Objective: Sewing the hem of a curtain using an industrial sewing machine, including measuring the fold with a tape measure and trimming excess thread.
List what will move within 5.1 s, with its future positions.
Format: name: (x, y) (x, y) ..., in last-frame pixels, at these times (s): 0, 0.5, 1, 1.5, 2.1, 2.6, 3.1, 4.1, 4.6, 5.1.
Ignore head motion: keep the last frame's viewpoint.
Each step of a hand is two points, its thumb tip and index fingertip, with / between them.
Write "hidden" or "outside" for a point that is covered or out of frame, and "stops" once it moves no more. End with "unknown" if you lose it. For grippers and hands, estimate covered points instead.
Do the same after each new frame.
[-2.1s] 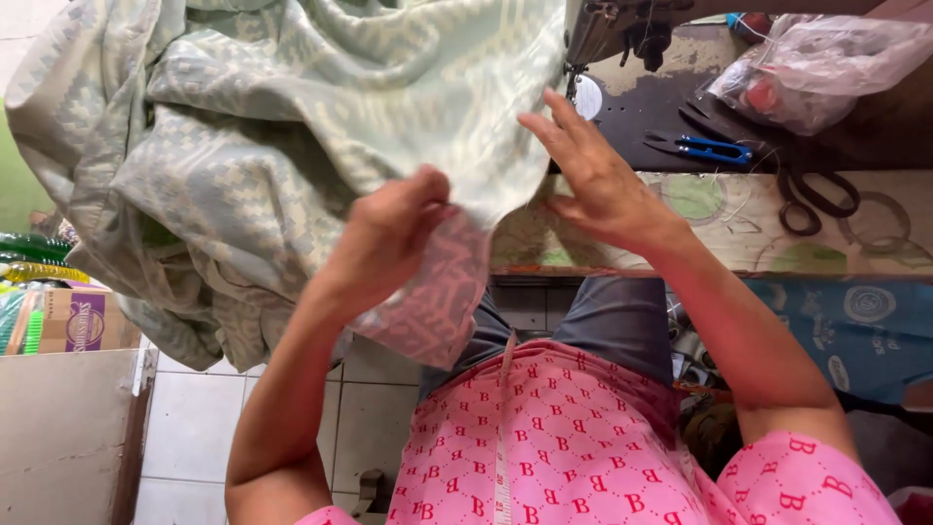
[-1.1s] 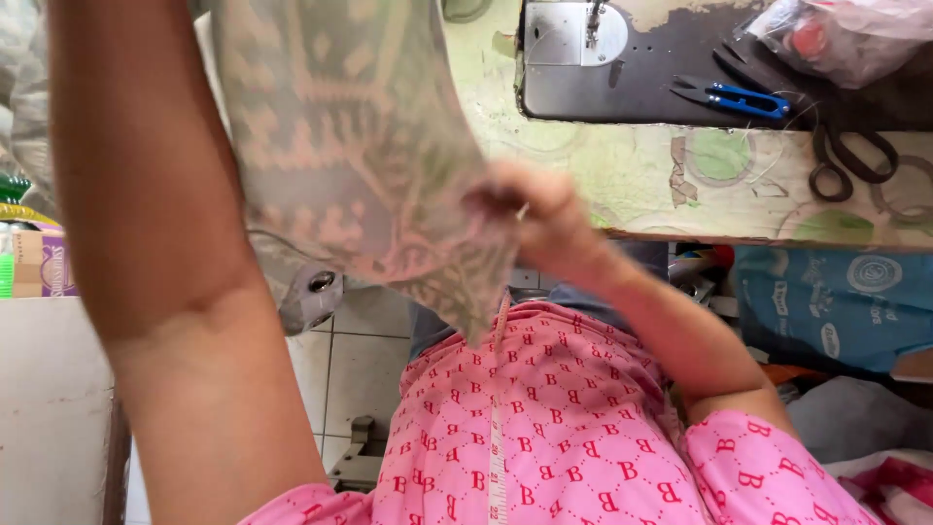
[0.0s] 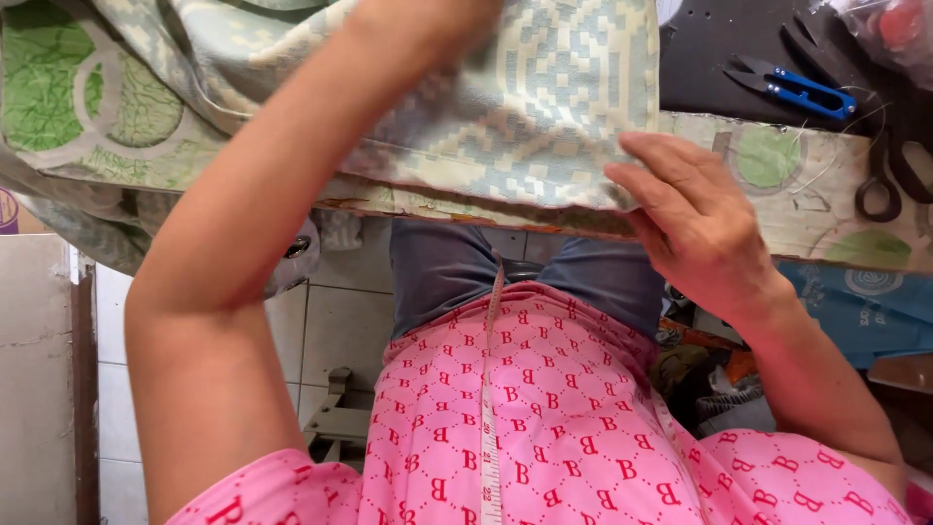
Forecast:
pale green patterned curtain: (452, 102) (408, 103) (372, 118) (379, 119) (386, 119) (387, 120) (399, 112) (402, 137) (395, 122) (354, 125)
pink tape measure: (488, 394) (488, 394) (488, 394) (488, 394) (488, 394) (488, 394) (488, 394) (488, 394) (659, 426) (610, 340)
right hand: (618, 194)/(611, 169) (601, 160)/(567, 158) (539, 182)/(531, 151) (576, 202)/(563, 200) (581, 224)/(580, 213) (580, 228)/(575, 215) (595, 234)/(583, 224) (657, 280)/(664, 258) (639, 373)/(633, 335) (605, 335)/(578, 323)

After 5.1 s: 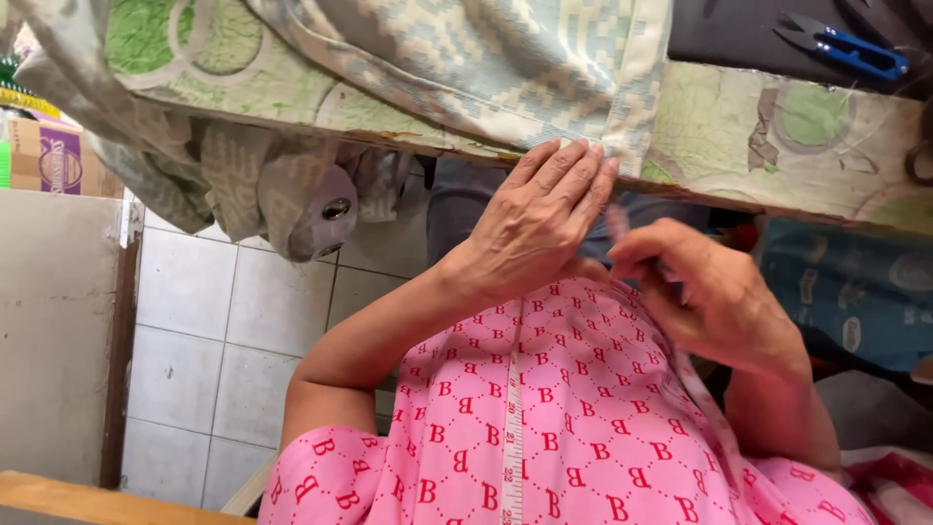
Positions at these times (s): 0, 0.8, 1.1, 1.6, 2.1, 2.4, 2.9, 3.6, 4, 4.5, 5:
pale green patterned curtain: (423, 58) (417, 69) (423, 68) (431, 76) (438, 61) (433, 68) (423, 76) (430, 16) outside (436, 17) (439, 34)
pink tape measure: (656, 277) (623, 249) (616, 243) (639, 320) (556, 269) (637, 290) (736, 252) (626, 241) (678, 242) (678, 223) (659, 246)
left hand: (598, 259)/(615, 158) (610, 201)/(612, 162) (583, 197)/(612, 165) (582, 178)/(611, 160) (569, 197)/(613, 163) (616, 250)/(613, 162) (589, 170)/(606, 164) (603, 173)/(615, 155) (603, 159)/(609, 149) (595, 182)/(615, 154) (590, 189)/(611, 159)
right hand: (651, 272)/(625, 256) (658, 275)/(671, 224) (618, 232)/(611, 217) (590, 253)/(559, 240) (581, 236)/(575, 233) (652, 243)/(641, 228) (781, 264)/(778, 246) (633, 213)/(628, 209) (720, 182)/(721, 169) (718, 130)/(727, 116) (676, 160)/(675, 155)

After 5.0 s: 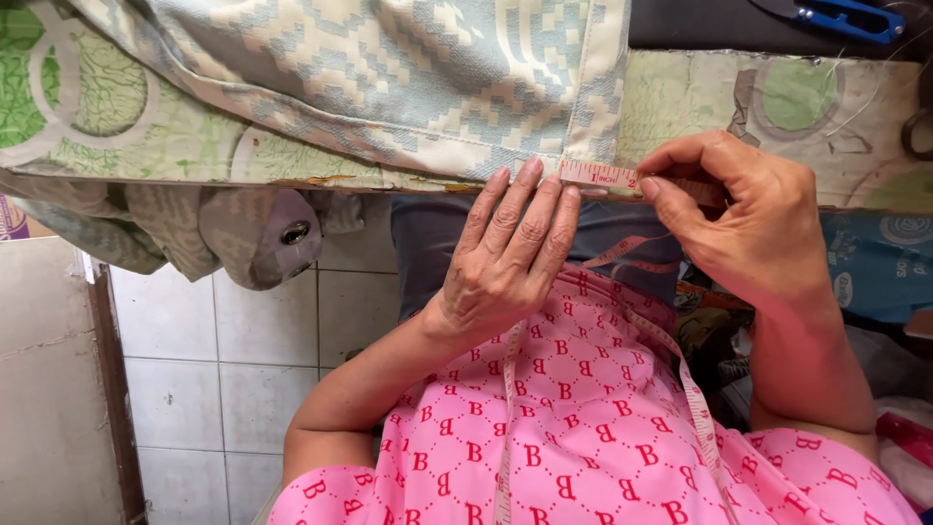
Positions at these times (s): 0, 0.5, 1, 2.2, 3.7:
pale green patterned curtain: (350, 73) (362, 71) (371, 64) (361, 49) outside
pink tape measure: (641, 241) (624, 240) (614, 237) (633, 306) (633, 306)
left hand: (554, 232)/(575, 192) (560, 231)/(580, 192) (563, 224)/(580, 189) (561, 208)/(568, 190) outside
right hand: (650, 177)/(648, 172) (647, 177)/(644, 175) (642, 181)/(614, 166) (581, 184)/(568, 151) outside

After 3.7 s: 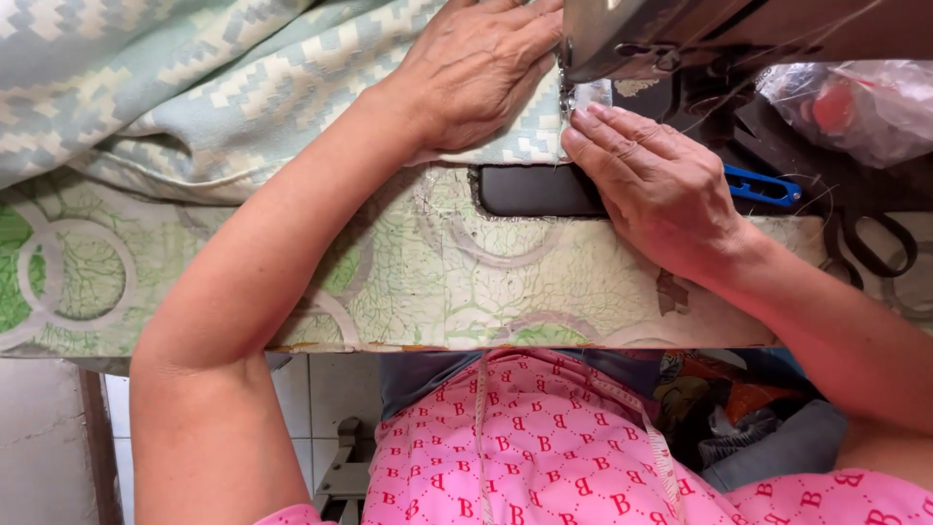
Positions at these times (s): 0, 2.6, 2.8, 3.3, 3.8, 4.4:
pale green patterned curtain: (248, 80) (273, 96) (274, 91) (259, 106) (260, 108) (267, 109)
left hand: (554, 59)/(554, 52) (556, 144)/(553, 148) (559, 141)/(558, 146) (565, 131)/(560, 141) (561, 127)/(555, 138) (563, 121)/(551, 137)
right hand: (591, 156)/(568, 138) (898, 341)/(858, 270) (625, 185)/(611, 157) (593, 144)/(581, 132) (586, 143)/(577, 130) (591, 135)/(578, 123)

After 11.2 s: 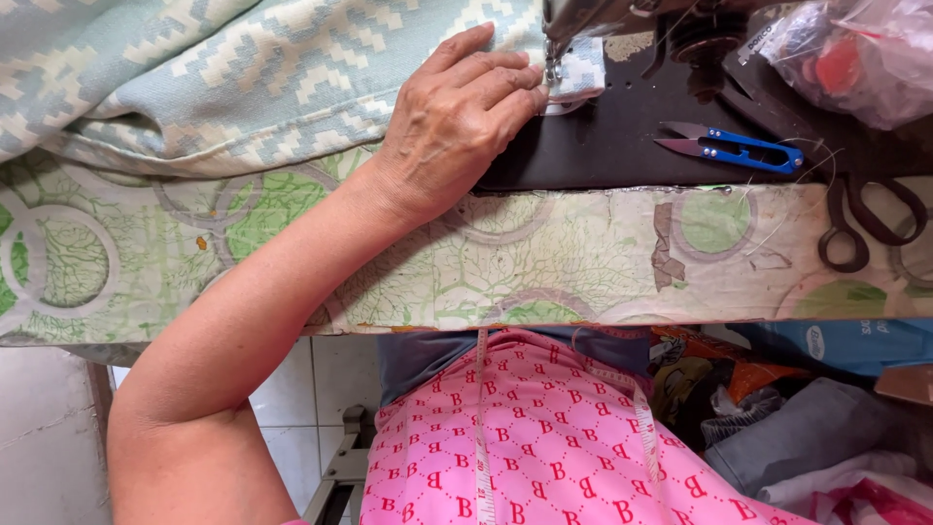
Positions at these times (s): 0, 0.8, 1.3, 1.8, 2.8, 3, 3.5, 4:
pale green patterned curtain: (248, 76) (229, 87) (240, 72) (236, 77) (245, 70) (247, 71) (238, 76) (234, 73)
left hand: (539, 90)/(533, 97) (527, 100)/(535, 99) (531, 101)/(538, 99) (535, 102)/(543, 99) (535, 99)/(541, 98) (534, 94)/(540, 91) (533, 91)/(539, 82) (532, 82)/(538, 76)

